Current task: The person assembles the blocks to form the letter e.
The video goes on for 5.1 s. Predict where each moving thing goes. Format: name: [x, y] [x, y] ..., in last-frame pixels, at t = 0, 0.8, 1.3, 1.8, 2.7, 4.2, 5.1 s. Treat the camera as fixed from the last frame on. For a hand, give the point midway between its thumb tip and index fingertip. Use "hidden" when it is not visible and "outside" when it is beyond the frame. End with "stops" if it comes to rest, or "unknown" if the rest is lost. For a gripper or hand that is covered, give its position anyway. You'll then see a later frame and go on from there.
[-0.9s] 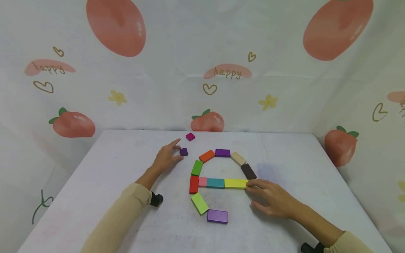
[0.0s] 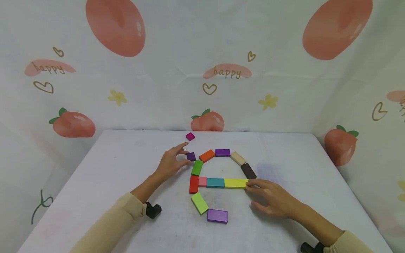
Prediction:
small dark purple square block: [191, 157] [228, 195] [236, 212] [236, 217] stops
left hand: [188, 153] [227, 189] [238, 206] [238, 214] [236, 213] [207, 154] [186, 137]

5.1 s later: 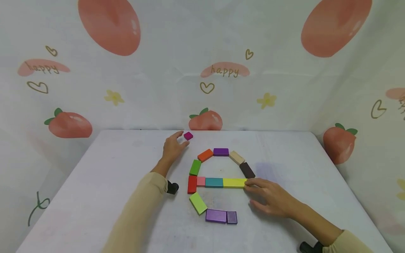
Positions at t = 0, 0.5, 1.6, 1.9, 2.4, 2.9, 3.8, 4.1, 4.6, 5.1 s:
small magenta square block: [188, 136] [188, 136] [192, 146] [202, 151] [227, 179] [240, 209] [243, 220] stops
left hand: [184, 137] [186, 138] [188, 145] [199, 152] [224, 180] [239, 210] [242, 220] stops

